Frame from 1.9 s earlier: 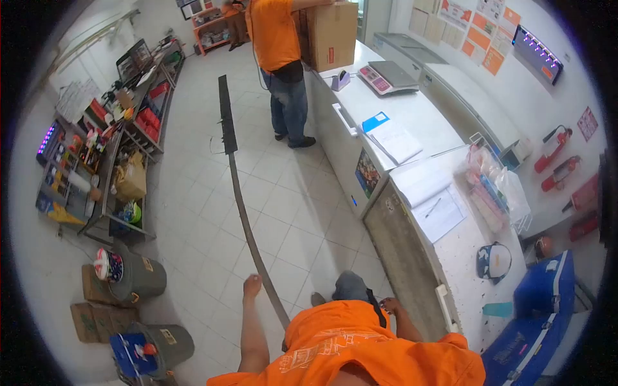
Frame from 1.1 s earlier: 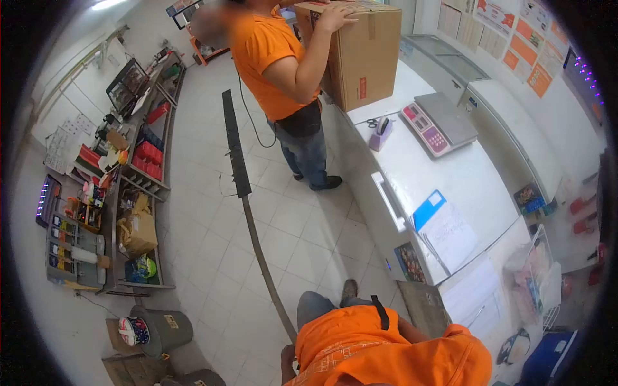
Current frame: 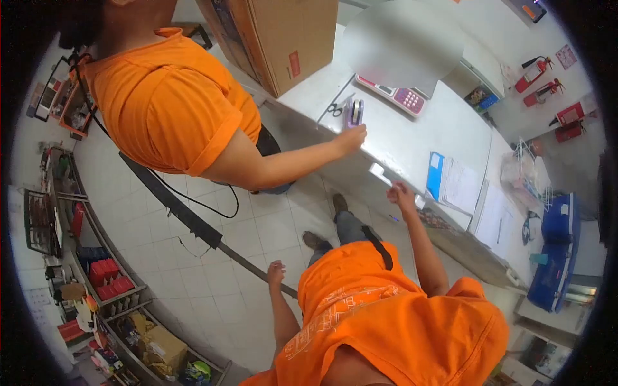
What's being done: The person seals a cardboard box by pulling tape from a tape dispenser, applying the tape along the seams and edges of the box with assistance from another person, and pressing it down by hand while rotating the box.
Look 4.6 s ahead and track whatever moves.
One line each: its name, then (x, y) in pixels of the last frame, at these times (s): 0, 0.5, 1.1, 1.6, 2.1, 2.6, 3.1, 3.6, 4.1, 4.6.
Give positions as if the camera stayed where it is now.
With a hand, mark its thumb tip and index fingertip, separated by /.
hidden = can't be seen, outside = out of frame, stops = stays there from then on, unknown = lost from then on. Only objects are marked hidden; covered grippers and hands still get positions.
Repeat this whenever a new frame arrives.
purple tape dispenser: (354, 114) (354, 114) (354, 114) (354, 114) (354, 114) (354, 114) (362, 101) stops
left hand: (280, 263)/(281, 260) (299, 289)/(299, 289) (296, 258)/(298, 259) (295, 274)/(296, 273) (292, 267)/(293, 268) (296, 278)/(295, 280) (295, 274)/(297, 276) (289, 242)/(291, 244) (367, 126)/(348, 111) (373, 121)/(343, 102)
right hand: (394, 185)/(392, 183) (369, 152)/(367, 152) (370, 154)/(368, 152) (370, 152)/(368, 151) (364, 152)/(365, 148) (322, 115)/(358, 114) (355, 113)/(369, 104) (368, 101)/(363, 109) (363, 107)/(365, 112) (374, 122)/(375, 128)

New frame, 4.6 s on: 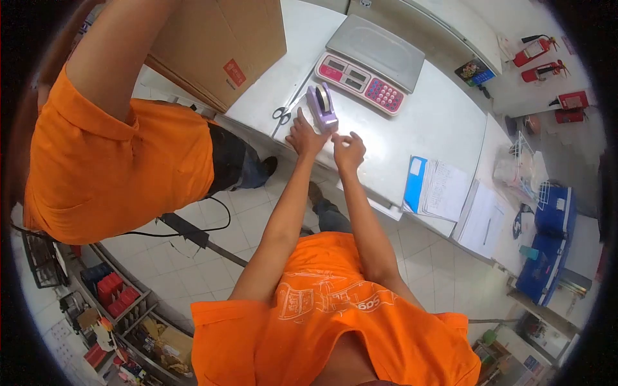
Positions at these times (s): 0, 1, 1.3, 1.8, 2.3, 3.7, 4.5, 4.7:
purple tape dispenser: (322, 106) (310, 101) stops
clear tape strip: hidden (344, 164) (332, 228) (312, 246) (242, 180) outside hidden hidden
left hand: (336, 131)/(298, 110) (333, 146)/(314, 131) (325, 225)/(334, 226) (309, 248)/(309, 245) (230, 186)/(234, 186) outside outside outside
right hand: (335, 135)/(338, 140) (350, 180)/(357, 179) (332, 241)/(336, 239) (315, 252)/(324, 243) (255, 174)/(260, 167) outside outside outside

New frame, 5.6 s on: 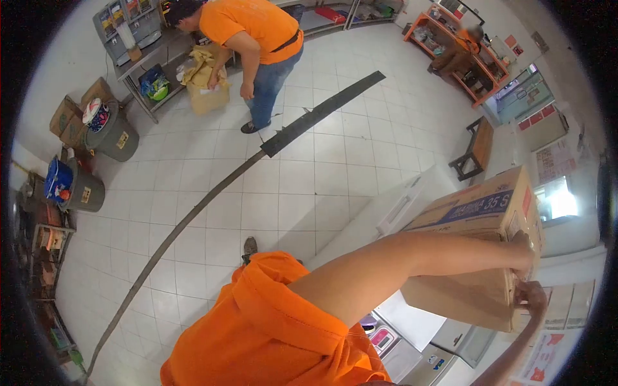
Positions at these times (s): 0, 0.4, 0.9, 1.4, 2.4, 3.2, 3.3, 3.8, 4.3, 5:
purple tape dispenser: (368, 322) (368, 322) (368, 322) (368, 322) (368, 322) (358, 326) stops
clear tape strip: hidden hidden hidden hidden hidden hidden hidden (325, 327) (323, 337) (342, 339)
left hand: (513, 270)/(517, 261) (515, 268)/(519, 257) (514, 270)/(518, 256) (514, 271)/(518, 252) (385, 270)/(389, 266) (337, 327)/(347, 320) (339, 329)/(350, 320) (338, 328)/(354, 318) (341, 326)/(359, 319) (339, 330)/(341, 329)
right hand: (521, 285)/(520, 288) (522, 287)/(521, 297) (523, 289)/(529, 281) (516, 293)/(524, 287) (397, 352)/(394, 348) (354, 334)/(349, 330) (348, 333)/(343, 330) (317, 329)/(310, 331) (312, 346)/(306, 348) (348, 349)/(350, 350)

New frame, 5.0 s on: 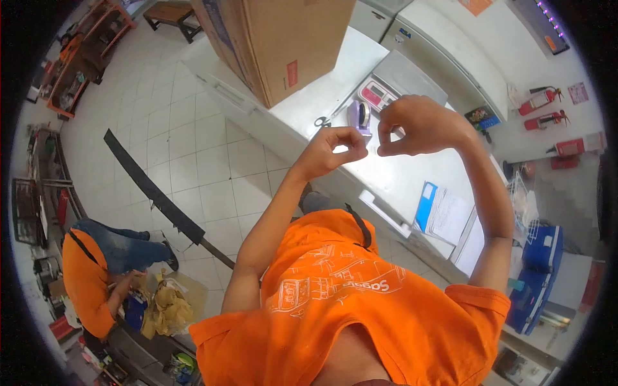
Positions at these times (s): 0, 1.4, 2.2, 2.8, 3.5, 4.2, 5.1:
clear tape strip: (373, 152) (325, 80) outside outside outside outside outside
left hand: (362, 157)/(361, 153) (302, 87)/(310, 70) outside/(289, 1) outside outside outside outside
right hand: (385, 147)/(388, 142) (353, 76)/(360, 70) outside outside outside outside outside

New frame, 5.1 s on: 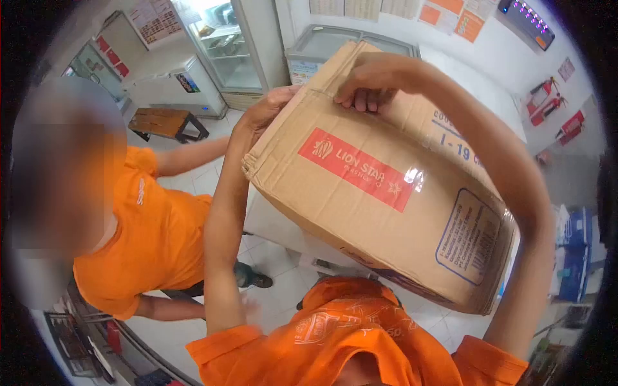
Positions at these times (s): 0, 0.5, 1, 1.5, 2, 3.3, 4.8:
purple tape dispenser: (451, 249) (451, 249) (451, 249) (451, 249) (446, 244) (453, 260) (574, 214)
left hand: (302, 95)/(320, 95) (293, 94)/(305, 90) (334, 131)/(349, 99) (360, 114)/(352, 75) (505, 281)/(501, 279) (457, 263)/(452, 260) (574, 238)/(549, 225)
right hand: (340, 100)/(354, 106) (342, 108)/(375, 113) (415, 97)/(416, 101) (491, 229)/(493, 220) (463, 240)/(455, 230) (466, 269)/(468, 251) (589, 233)/(600, 182)

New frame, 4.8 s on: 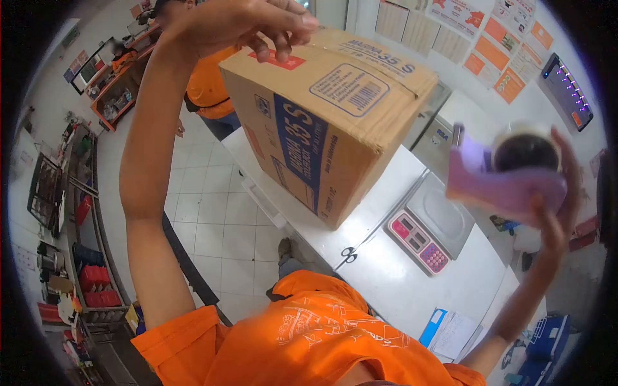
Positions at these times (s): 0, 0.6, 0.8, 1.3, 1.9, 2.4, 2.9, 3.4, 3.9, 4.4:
purple tape dispenser: (507, 177) outside outside outside (318, 2) (310, 4) (320, 8) (336, 9) (322, 8) (322, 8)
left hand: (309, 28)/(302, 43) (250, 19)/(245, 29) (259, 28)/(259, 37) (265, 32)/(267, 40) (265, 39)/(277, 44) (266, 42)/(277, 46) (266, 42)/(269, 44) (265, 44)/(272, 45) (259, 32)/(259, 38) (256, 31)/(256, 37)
right hand: (538, 198)/(559, 130) outside outside outside outside outside outside outside outside outside

